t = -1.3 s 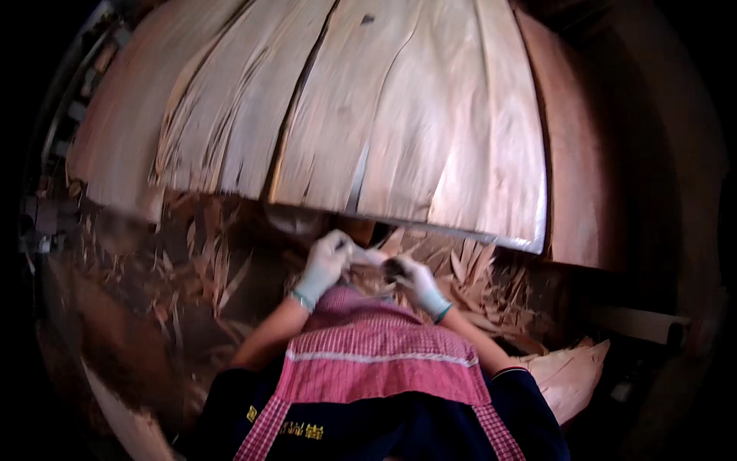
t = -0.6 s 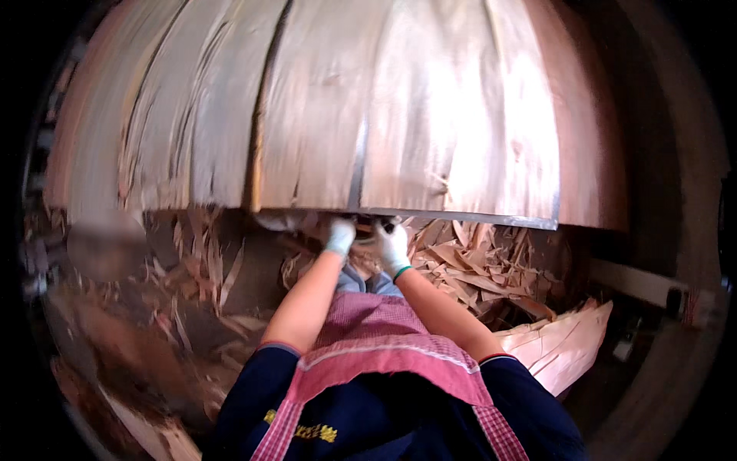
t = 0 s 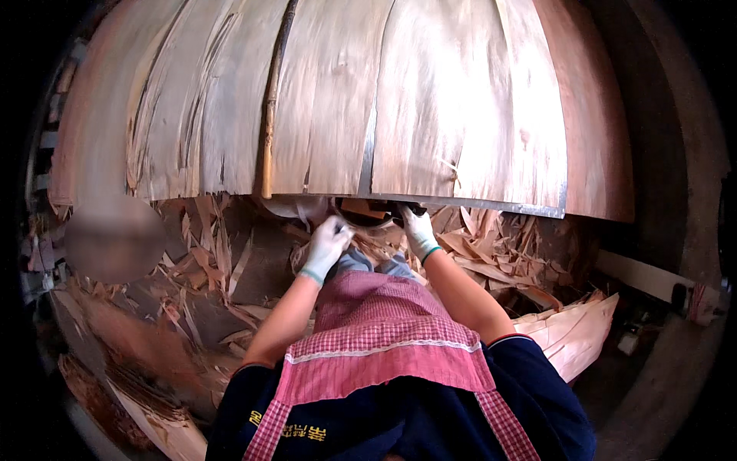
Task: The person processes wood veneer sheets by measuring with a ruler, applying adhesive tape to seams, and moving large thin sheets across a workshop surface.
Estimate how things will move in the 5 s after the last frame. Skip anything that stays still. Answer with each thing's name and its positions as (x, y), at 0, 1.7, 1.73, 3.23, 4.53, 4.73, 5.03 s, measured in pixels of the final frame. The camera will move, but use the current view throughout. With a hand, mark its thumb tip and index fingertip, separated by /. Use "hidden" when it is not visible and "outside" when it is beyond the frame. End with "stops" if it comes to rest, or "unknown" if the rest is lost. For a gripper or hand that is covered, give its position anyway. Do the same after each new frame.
black veneer knife: (409, 209) (435, 242) (437, 244) (468, 273) (470, 246) (430, 218) (391, 213)
short white tape strip: (349, 232) (368, 227) (375, 241) (458, 259) (382, 208) (387, 208) (345, 207)
left hand: (349, 231)/(346, 232) (367, 229)/(364, 230) (373, 243)/(371, 243) (452, 244)/(450, 252) (357, 198)/(349, 198) (359, 200)/(348, 199) (331, 211)/(330, 211)
right hand: (402, 202)/(398, 200) (443, 239)/(436, 236) (444, 242)/(438, 240) (463, 283)/(473, 267) (466, 239)/(462, 236) (414, 214)/(410, 210) (388, 210)/(386, 212)

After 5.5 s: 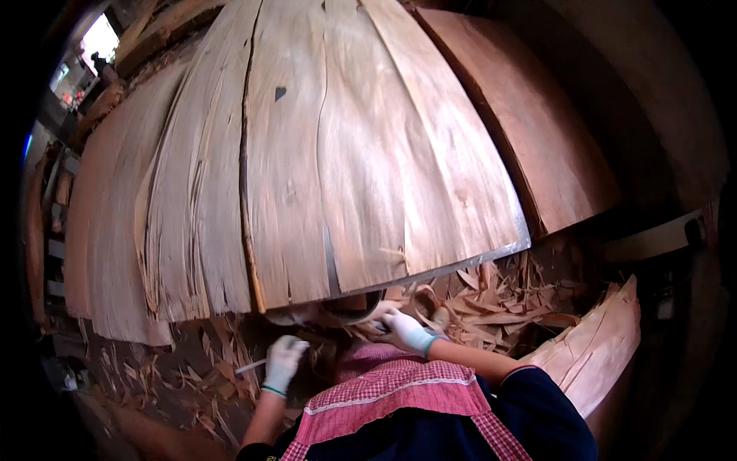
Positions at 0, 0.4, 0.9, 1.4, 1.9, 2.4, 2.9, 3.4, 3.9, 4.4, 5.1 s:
black veneer knife: (382, 325) (501, 277) (610, 213) (590, 139) (545, 83) (505, 56) (438, 56) (441, 49) (456, 22) (433, 17) (427, 9)
short white tape strip: (252, 366) (467, 281) (580, 194) (574, 139) (540, 83) (498, 63) (471, 66) (466, 51) (456, 21) (423, 11) (416, 7)
pale veneer sheet: (366, 133) (366, 133) (366, 133) (366, 133) (366, 133) (366, 133) (366, 133) (366, 133) (366, 133) (366, 133) (315, 74)
left hand: (305, 345)/(303, 346) (471, 291)/(467, 288) (572, 190)/(569, 191) (572, 132)/(569, 133) (540, 79)/(538, 82) (494, 58)/(494, 59) (466, 61)/(460, 60) (460, 47)/(455, 48) (455, 18)/(451, 17) (396, 9)/(390, 8) (380, 18)/(368, 16)
right hand: (379, 334)/(379, 321) (518, 327)/(512, 323) (605, 201)/(600, 200) (581, 133)/(578, 128) (540, 85)/(541, 75) (502, 58)/(500, 54) (439, 59)/(438, 61) (439, 53)/(436, 54) (459, 25)/(454, 23) (423, 12)/(424, 12) (418, 6)/(418, 8)

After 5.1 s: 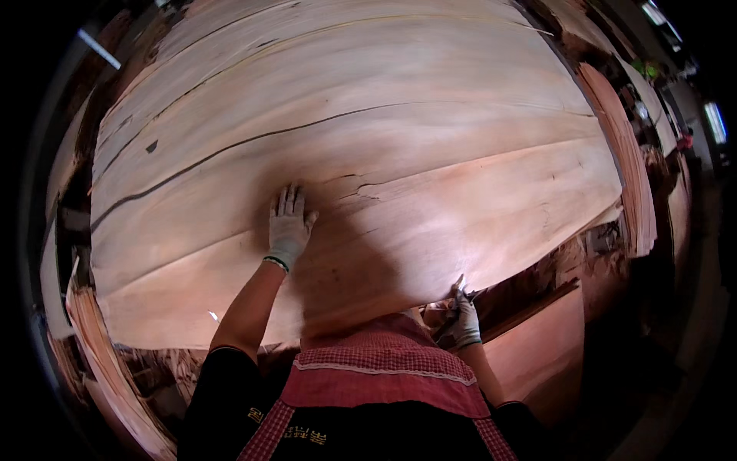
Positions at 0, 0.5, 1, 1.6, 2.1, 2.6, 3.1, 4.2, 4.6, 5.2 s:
black veneer knife: (456, 311) (473, 309) (402, 216) (406, 228) (526, 250) (543, 212) (554, 260) (545, 264) (544, 266) (537, 277)
short white tape strip: (458, 285) (456, 310) (379, 199) (387, 215) (518, 255) (534, 237) (551, 248) (547, 247) (548, 246) (541, 251)
peach veneer sheet: (380, 248) (380, 248) (380, 248) (380, 248) (380, 248) (380, 248) (380, 248) (354, 261) (389, 249) (428, 227)
pale veneer sheet: (334, 150) (338, 153) (338, 153) (338, 153) (338, 153) (338, 153) (338, 153) (323, 147) (354, 158) (396, 147)
left hand: (315, 212)/(301, 187) (364, 208)/(354, 184) (364, 209)/(360, 190) (370, 206)/(362, 185) (452, 216)/(453, 192) (532, 214)/(540, 204) (536, 216)/(542, 205) (258, 316)/(251, 317) (242, 320)/(237, 329) (350, 186)/(327, 171)
right hand: (462, 290)/(456, 291) (466, 298)/(463, 301) (379, 190)/(381, 196) (387, 210)/(388, 199) (520, 241)/(518, 244) (540, 214)/(542, 212) (551, 254)/(549, 253) (539, 240)/(534, 243) (544, 247)/(541, 252) (542, 256)/(540, 258)

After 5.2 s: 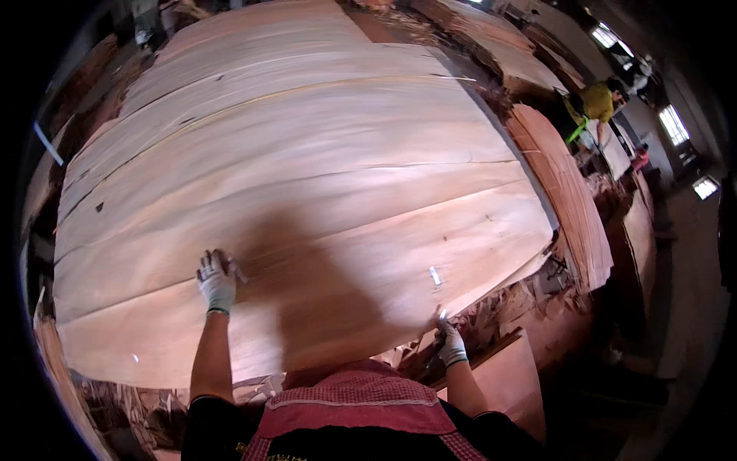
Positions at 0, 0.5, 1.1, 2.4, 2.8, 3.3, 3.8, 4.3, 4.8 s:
black veneer knife: (439, 342) (425, 252) (348, 206) (144, 273) (140, 242) (158, 213) (172, 214) (212, 217) (173, 218)
short white tape strip: (442, 315) (403, 231) hidden (137, 265) (136, 240) (156, 224) (169, 211) hidden hidden
peach veneer sheet: (311, 300) (238, 345) stops
pale veneer sheet: (294, 219) (228, 268) stops
left hand: (231, 264)/(212, 251) (309, 193)/(304, 180) (329, 191)/(330, 182) (117, 259)/(115, 246) (119, 242)/(119, 228) (127, 233)/(126, 225) (156, 236)/(156, 223) (150, 227)/(144, 215) (59, 182)/(65, 167)
right hand: (443, 320)/(442, 322) (411, 239)/(408, 236) (332, 189)/(333, 194) (135, 264)/(142, 266) (128, 230)/(134, 228) (150, 217)/(156, 220) (171, 218)/(176, 212) (201, 206)/(206, 212) (164, 191)/(171, 191)

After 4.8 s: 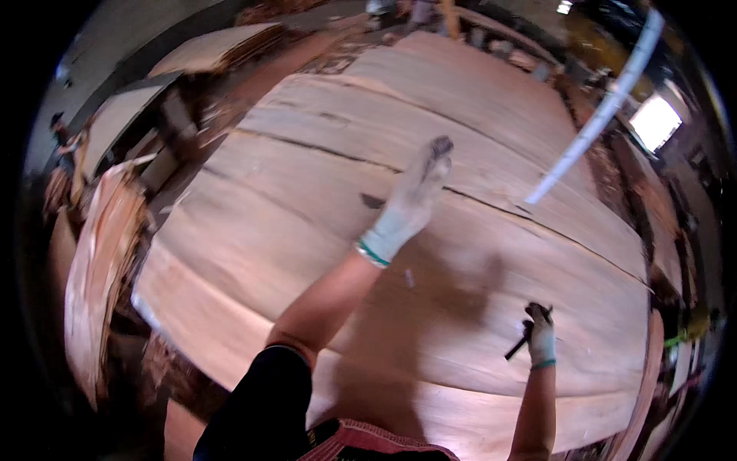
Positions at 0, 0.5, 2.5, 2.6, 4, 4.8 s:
black veneer knife: (527, 333) (598, 189) (198, 277) (197, 274) (262, 271) (273, 218)
long perforated white tape strip: (599, 118) (564, 139) (181, 256) (182, 256) (253, 262) (262, 222)
left hand: (450, 174)/(442, 146) (562, 184)/(555, 185) (178, 237)/(177, 234) (179, 234)/(178, 230) (253, 221)/(255, 199) (259, 205)/(262, 196)
right hand: (535, 304)/(529, 302) (611, 127)/(585, 128) (191, 272)/(195, 276) (191, 270)/(194, 274) (255, 247)/(261, 255) (268, 215)/(277, 219)

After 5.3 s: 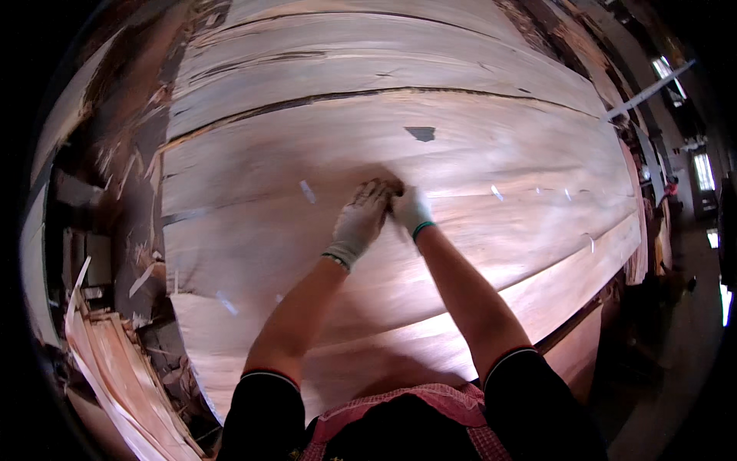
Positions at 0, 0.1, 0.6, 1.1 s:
black veneer knife: (397, 194) (388, 194) (494, 253) (481, 205)
left hand: (385, 208)/(392, 186) (375, 211)/(377, 192) (378, 209)/(379, 193) (384, 211)/(384, 197)
right hand: (394, 193)/(399, 190) (389, 197)/(392, 190) (482, 226)/(480, 229) (467, 202)/(470, 208)

